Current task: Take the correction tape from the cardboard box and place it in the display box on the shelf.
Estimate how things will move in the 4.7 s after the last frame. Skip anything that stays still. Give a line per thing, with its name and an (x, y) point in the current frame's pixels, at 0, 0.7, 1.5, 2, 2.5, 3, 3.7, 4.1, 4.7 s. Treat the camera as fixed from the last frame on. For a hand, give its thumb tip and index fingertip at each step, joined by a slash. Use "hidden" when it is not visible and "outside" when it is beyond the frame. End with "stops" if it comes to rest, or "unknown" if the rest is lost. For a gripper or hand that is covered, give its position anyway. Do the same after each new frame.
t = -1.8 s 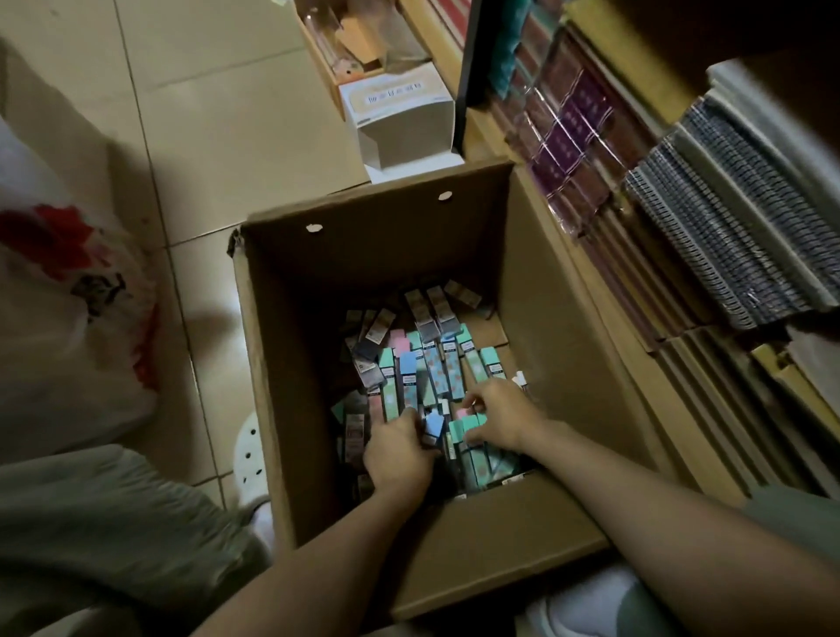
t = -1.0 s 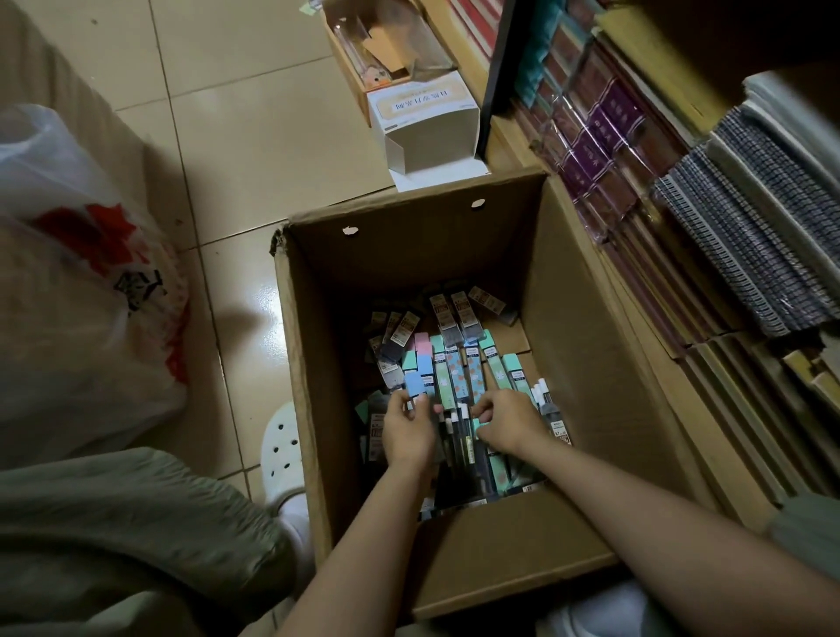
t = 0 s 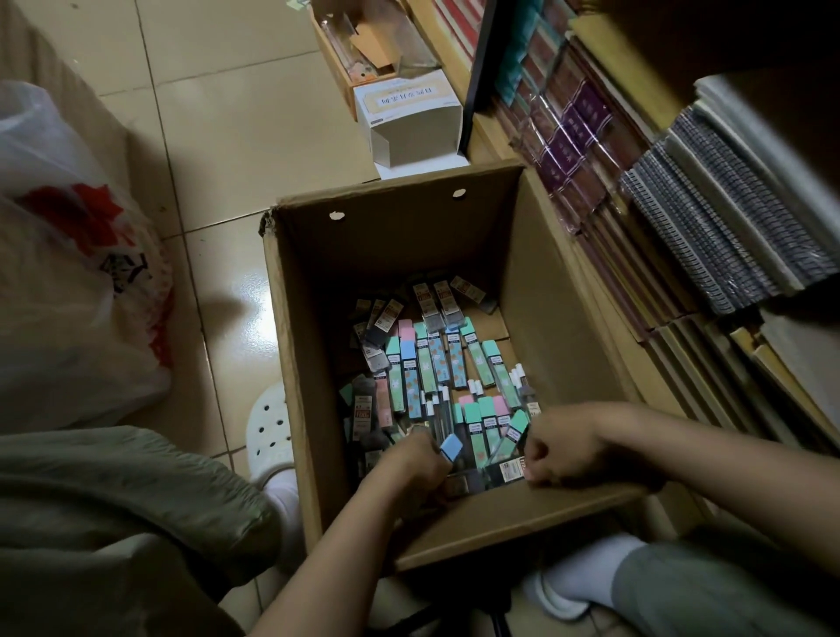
blue-capped slim case: (448, 452) (450, 446) (489, 223) (687, 39) outside outside outside outside outside
dark clear case with white label: (505, 472) (474, 474) (571, 286) (768, 162) outside outside outside outside outside
left hand: (443, 461)/(441, 455) (441, 461)/(440, 443) (527, 263)/(523, 253) (808, 89)/(743, 127) outside outside outside outside outside
right hand: (525, 471)/(534, 482) (491, 470)/(482, 458) (616, 244)/(593, 188) outside/(795, 102) outside unknown

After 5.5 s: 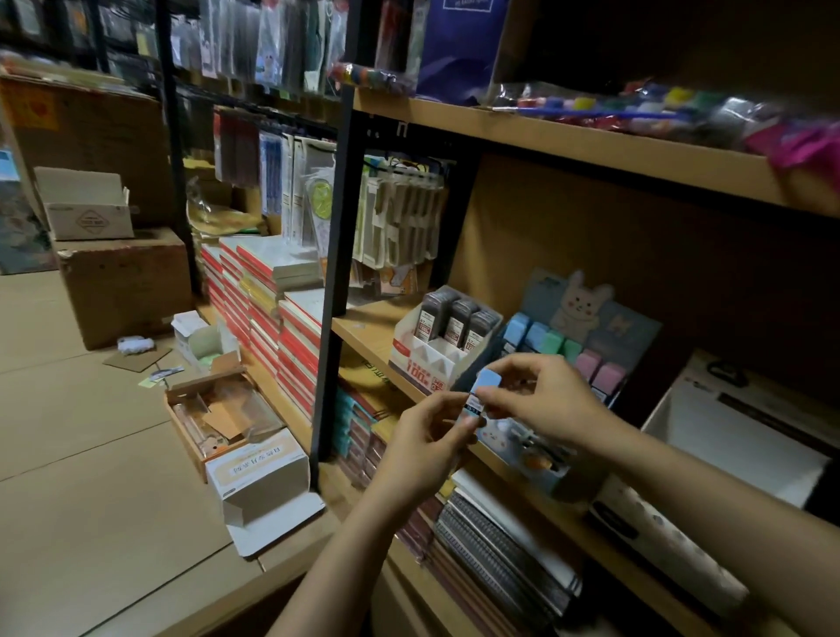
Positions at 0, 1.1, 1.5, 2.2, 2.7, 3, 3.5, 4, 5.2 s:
blue-capped slim case: (476, 402) (523, 350) stops
left hand: (475, 414)/(484, 394) (483, 458)/(500, 400) (480, 459)/(498, 399) (478, 461)/(498, 401) (371, 573)/(370, 563) outside outside outside outside
right hand: (476, 393)/(477, 378) (524, 334)/(530, 325) (524, 346)/(536, 331) (526, 346)/(538, 324) (403, 537)/(400, 536) outside outside outside outside

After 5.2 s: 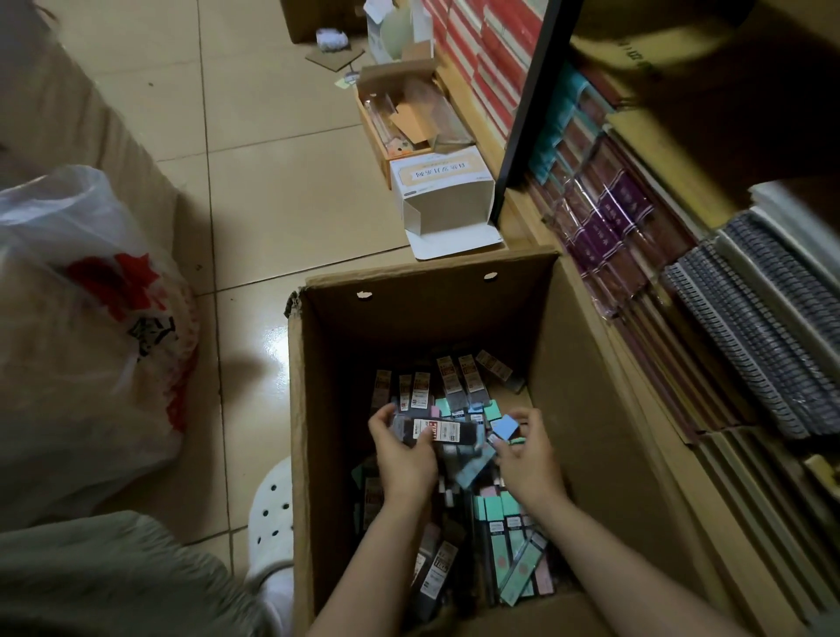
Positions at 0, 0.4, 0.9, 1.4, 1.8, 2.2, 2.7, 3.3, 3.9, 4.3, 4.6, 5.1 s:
dark clear case with white label: (438, 431) (465, 416) (685, 185) outside outside outside outside outside outside outside outside outside
blue-capped slim case: (487, 450) (522, 431) outside hidden hidden outside outside hidden hidden hidden hidden hidden
left hand: (425, 430)/(395, 402) (459, 399)/(463, 396) (729, 166)/(757, 118) outside outside outside outside outside outside outside outside (433, 444)/(436, 442)
right hand: (496, 440)/(504, 417) (528, 407)/(535, 377) outside unknown

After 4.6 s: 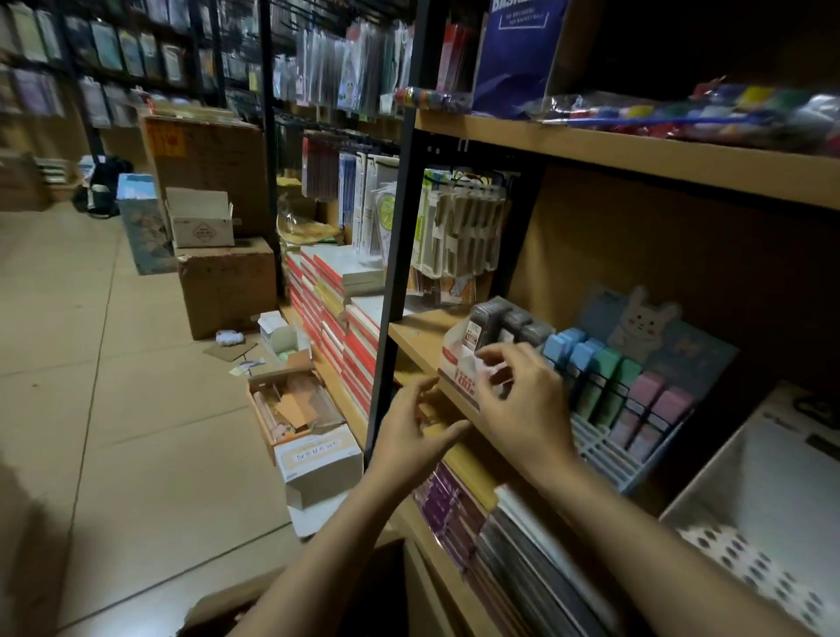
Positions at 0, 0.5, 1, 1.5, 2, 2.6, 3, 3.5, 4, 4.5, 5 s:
dark clear case with white label: hidden outside outside outside outside outside outside outside outside (423, 555) (512, 453)
dark clear case with white label: hidden outside outside outside outside outside outside outside outside (426, 575) (518, 463)
green-capped slim case: hidden outside outside outside outside outside outside outside outside (458, 585) (624, 491)
left hand: (474, 424)/(447, 375) outside outside outside outside outside outside outside outside (426, 594)/(432, 530) (519, 477)/(528, 420)
right hand: (479, 367)/(475, 354) outside outside outside outside outside outside outside outside (451, 572)/(463, 538) (630, 462)/(660, 436)

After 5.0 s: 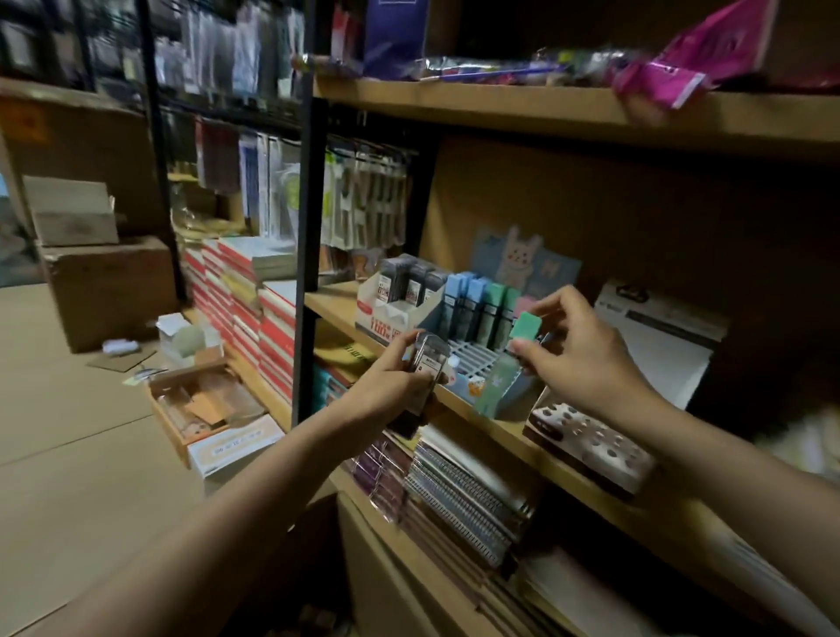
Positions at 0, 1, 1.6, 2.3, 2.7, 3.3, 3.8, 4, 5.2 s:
dark clear case with white label: (425, 372) (428, 354) (423, 349) (393, 345) (417, 266) (422, 270) (426, 266) (417, 274) (412, 286)
dark clear case with white label: (429, 372) (433, 355) (428, 350) (396, 346) (420, 268) (425, 270) (429, 267) (419, 275) (414, 286)
green-capped slim case: (508, 366) (499, 317) (499, 321) (506, 309) stops
left hand: (429, 377)/(433, 332) (431, 355)/(434, 337) (425, 342)/(427, 327) (392, 333)/(399, 321) (368, 331)/(359, 307) (403, 291)/(363, 268) (402, 300)/(365, 276) stops
right hand: (508, 339)/(526, 313) (497, 298)/(510, 284) (483, 286)/(493, 270) (395, 321)/(392, 304) (421, 244)/(426, 233) (423, 249)/(427, 243) (428, 245)/(429, 243) (420, 251)/(429, 255) (408, 268)/(416, 265)

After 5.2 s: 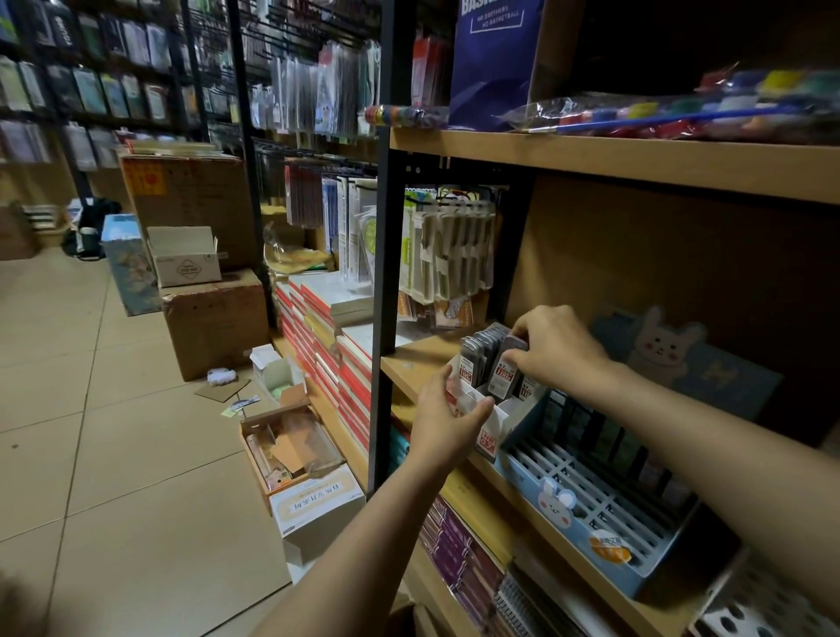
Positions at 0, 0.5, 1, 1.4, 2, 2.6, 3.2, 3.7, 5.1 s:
left hand: (492, 399)/(450, 359) (489, 398)/(478, 348) (473, 454)/(471, 422) outside outside outside outside outside outside
right hand: (501, 352)/(511, 346) (499, 350)/(510, 344) (531, 402)/(516, 378) outside outside outside outside outside outside

